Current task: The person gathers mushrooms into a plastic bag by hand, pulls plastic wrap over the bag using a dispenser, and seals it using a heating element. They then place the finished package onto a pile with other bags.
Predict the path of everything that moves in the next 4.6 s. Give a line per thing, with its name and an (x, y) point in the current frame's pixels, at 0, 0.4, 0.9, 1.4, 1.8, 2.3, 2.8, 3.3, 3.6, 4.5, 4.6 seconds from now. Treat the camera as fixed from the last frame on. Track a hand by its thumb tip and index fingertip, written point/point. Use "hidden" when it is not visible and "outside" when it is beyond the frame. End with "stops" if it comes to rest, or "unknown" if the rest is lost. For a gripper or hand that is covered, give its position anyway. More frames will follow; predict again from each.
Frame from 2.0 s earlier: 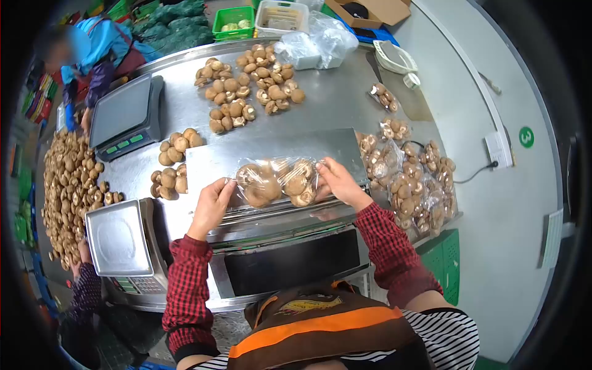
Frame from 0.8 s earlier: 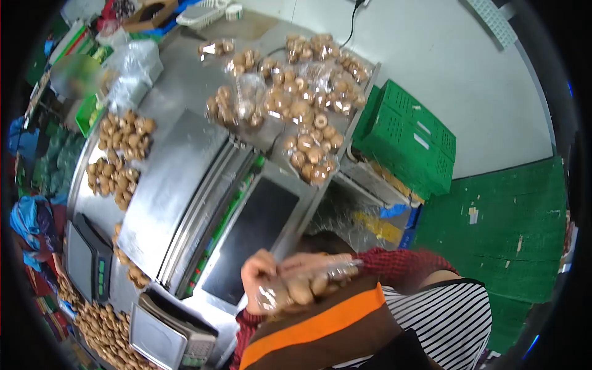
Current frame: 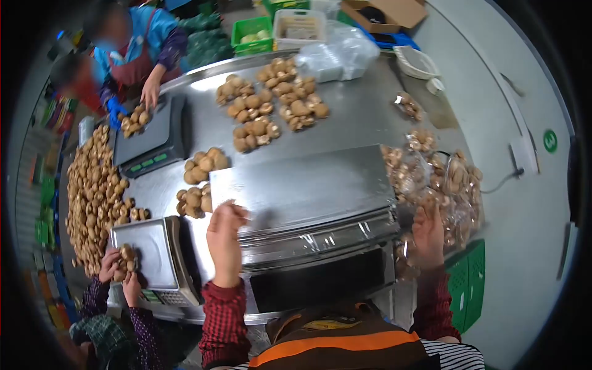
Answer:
clear tray of brown mushrooms: (205, 165) (205, 165) (194, 152) (305, 187) (312, 195) (312, 195) (309, 197) (309, 197) (316, 204) (346, 289) (350, 310)
clear plastic wrap film: (319, 240) (319, 240) (319, 240) (319, 240) (312, 238) (321, 187) (314, 183) (312, 190) (316, 197) hidden hidden
left hand: (227, 211)/(235, 203) (174, 168)/(174, 169) (169, 147)/(174, 154) (263, 172)/(267, 189) (259, 243)/(245, 251) (224, 179)/(241, 189) (297, 223)/(279, 181) (278, 206)/(273, 202) (268, 205)/(268, 214) (330, 273)/(324, 277) (339, 290)/(333, 294)
right hand: (433, 206)/(423, 202) (235, 144)/(235, 148) (207, 139)/(215, 147) (334, 175)/(336, 176) (363, 227)/(374, 224) (408, 147)/(404, 157) (340, 152)/(338, 156) (351, 177)/(357, 180) (367, 187)/(363, 191) (374, 289)/(371, 290) (361, 313)/(359, 311)

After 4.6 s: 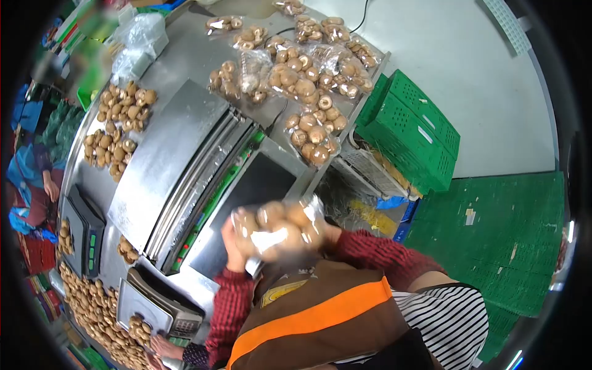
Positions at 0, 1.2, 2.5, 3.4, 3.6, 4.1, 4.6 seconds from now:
clear tray of brown mushrooms: (65, 237) (65, 237) (65, 237) (65, 237) (187, 173) (182, 165) (203, 181)
clear plastic wrap film: hidden (191, 197) (191, 197) (146, 160) (149, 163) (158, 166) (178, 182)
left hand: (246, 219)/(246, 226) (80, 178)/(82, 176) (129, 231)/(128, 231) (118, 184)/(120, 180) (152, 199)/(121, 180) (140, 205)/(137, 199) (141, 220)/(147, 224)
right hand: (287, 224)/(283, 223) (118, 119)/(123, 122) (215, 137)/(226, 131) (146, 110)/(145, 123) (143, 130)/(149, 135) (168, 142)/(175, 134) (187, 136)/(193, 146)

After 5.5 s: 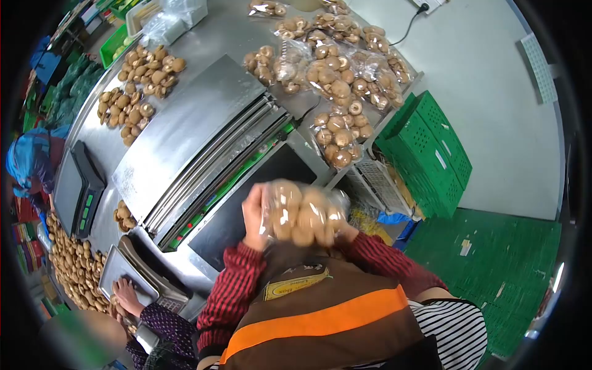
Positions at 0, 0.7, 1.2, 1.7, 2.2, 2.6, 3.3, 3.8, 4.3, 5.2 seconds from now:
clear tray of brown mushrooms: (302, 214) (321, 155) hidden hidden hidden hidden hidden hidden hidden hidden
clear tray of brown mushrooms: (110, 295) (110, 295) (110, 295) (110, 295) (110, 295) (132, 189) (174, 135) (172, 140) (172, 140) (172, 146)
clear plastic wrap film: hidden hidden (192, 195) (192, 195) (192, 195) (192, 195) (192, 195) (210, 177) (138, 125) (176, 141)
left hand: (271, 194)/(272, 196) (292, 208)/(301, 195) (107, 237)/(102, 236) (180, 274)/(171, 275) (137, 260)/(132, 261) (118, 199)/(109, 204) (174, 140)/(142, 143) (174, 206)/(169, 216) (82, 172)/(93, 155) (147, 174)/(153, 178)
right hand: (305, 202)/(299, 203) (352, 145)/(341, 144) (165, 162)/(165, 148) (160, 157)/(163, 154) (156, 160)/(160, 158) (144, 165)/(148, 157) (175, 122)/(181, 104) (235, 139)/(250, 133) (175, 40)/(164, 55) (195, 104)/(207, 110)

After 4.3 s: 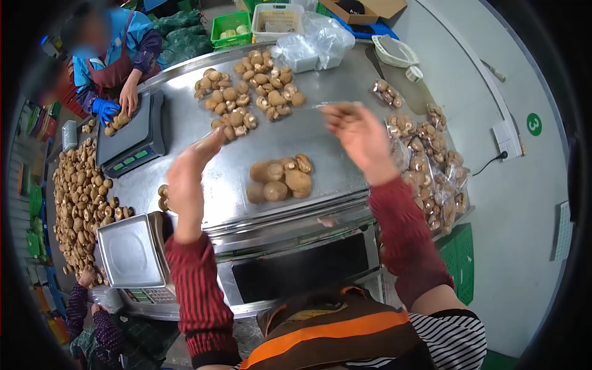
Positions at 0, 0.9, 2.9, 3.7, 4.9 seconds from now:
clear tray of brown mushrooms: (279, 179) (278, 184) (348, 255) hidden hidden
clear tray of brown mushrooms: (117, 122) (117, 122) (117, 122) (216, 177) (236, 172)
clear plastic wrap film: (278, 157) (280, 179) hidden (288, 233) (288, 233)
left hand: (191, 156)/(211, 147) (241, 193)/(242, 198) (314, 261)/(346, 273) (166, 175)/(154, 175) (244, 188)/(228, 160)
right hand: (356, 111)/(341, 117) (319, 162)/(322, 173) (370, 265)/(367, 249) (202, 140)/(207, 135) (240, 163)/(247, 149)

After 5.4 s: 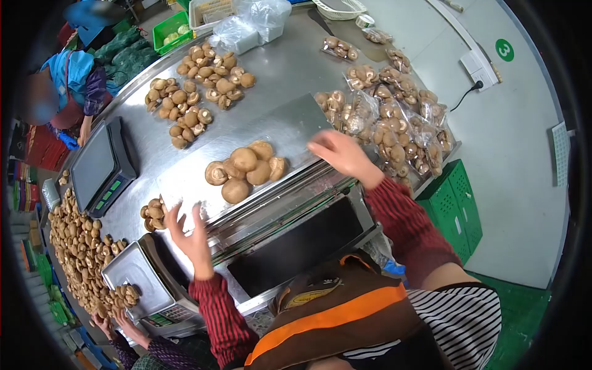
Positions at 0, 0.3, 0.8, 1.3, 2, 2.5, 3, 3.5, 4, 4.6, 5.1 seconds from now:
clear tray of brown mushrooms: (245, 170) (245, 170) (245, 170) (250, 172) (276, 211) (319, 249) (355, 305) (361, 275) hidden hidden hidden
clear plastic wrap film: (282, 208) (273, 205) (240, 151) (261, 161) (279, 205) (321, 246) hidden hidden hidden (283, 211) (283, 211)
left hand: (196, 210)/(181, 204) (228, 228)/(223, 238) (180, 158)/(185, 157) (243, 206)/(215, 167) (225, 229)/(236, 243) (274, 251)/(268, 262) (341, 295)/(342, 290) (351, 283)/(358, 292) (316, 254)/(322, 242) (159, 225)/(161, 216) (202, 101)/(206, 104)
right hand: (311, 149)/(314, 145) (312, 185)/(323, 181) (266, 92)/(253, 102) (253, 127)/(272, 135) (332, 185)/(318, 192) (372, 234)/(373, 238) (346, 301)/(340, 307) (371, 265)/(362, 254) (378, 151)/(369, 152) (240, 101)/(238, 98) (261, 68)/(262, 71)

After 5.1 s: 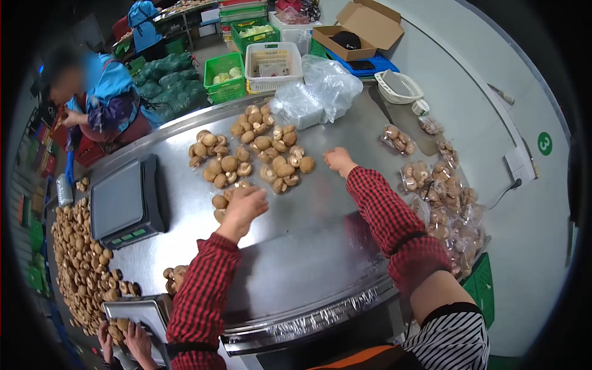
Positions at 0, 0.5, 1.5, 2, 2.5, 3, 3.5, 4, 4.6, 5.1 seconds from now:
clear tray of brown mushrooms: (287, 169) (287, 170) (314, 170) (353, 230) (354, 227) (353, 230) (358, 227) stops
clear tray of brown mushrooms: (118, 330) (118, 330) (118, 330) (118, 330) (118, 330) (118, 330) (118, 330) (118, 330) (118, 330) (219, 253)
left hand: (263, 190)/(266, 193) (274, 178)/(264, 181) (275, 162)/(274, 171) (317, 219)/(314, 223) (320, 219)/(307, 222) (323, 230)/(310, 221) (331, 219)/(313, 210) (343, 281)/(335, 271) (242, 356)/(243, 351) (185, 292)/(169, 282)
right hand: (322, 153)/(323, 156) (306, 161)/(307, 155) (344, 164)/(342, 159) (383, 221)/(381, 213) (383, 222)/(382, 216) (382, 226)/(382, 217) (389, 227)/(389, 221) (415, 237)/(418, 227) (329, 287)/(325, 274) (202, 263)/(218, 232)

